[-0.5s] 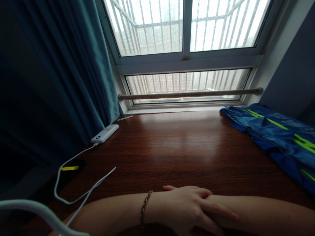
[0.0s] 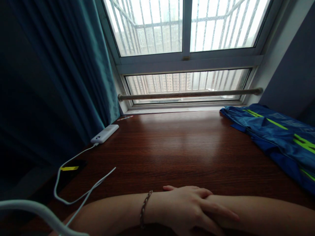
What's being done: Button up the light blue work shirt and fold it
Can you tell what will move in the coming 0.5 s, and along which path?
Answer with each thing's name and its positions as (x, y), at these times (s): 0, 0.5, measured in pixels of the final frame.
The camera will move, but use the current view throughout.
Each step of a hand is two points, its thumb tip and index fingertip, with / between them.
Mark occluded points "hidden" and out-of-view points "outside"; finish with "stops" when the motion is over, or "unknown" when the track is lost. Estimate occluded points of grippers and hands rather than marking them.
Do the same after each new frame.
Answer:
left hand: outside (202, 204)/(213, 200)

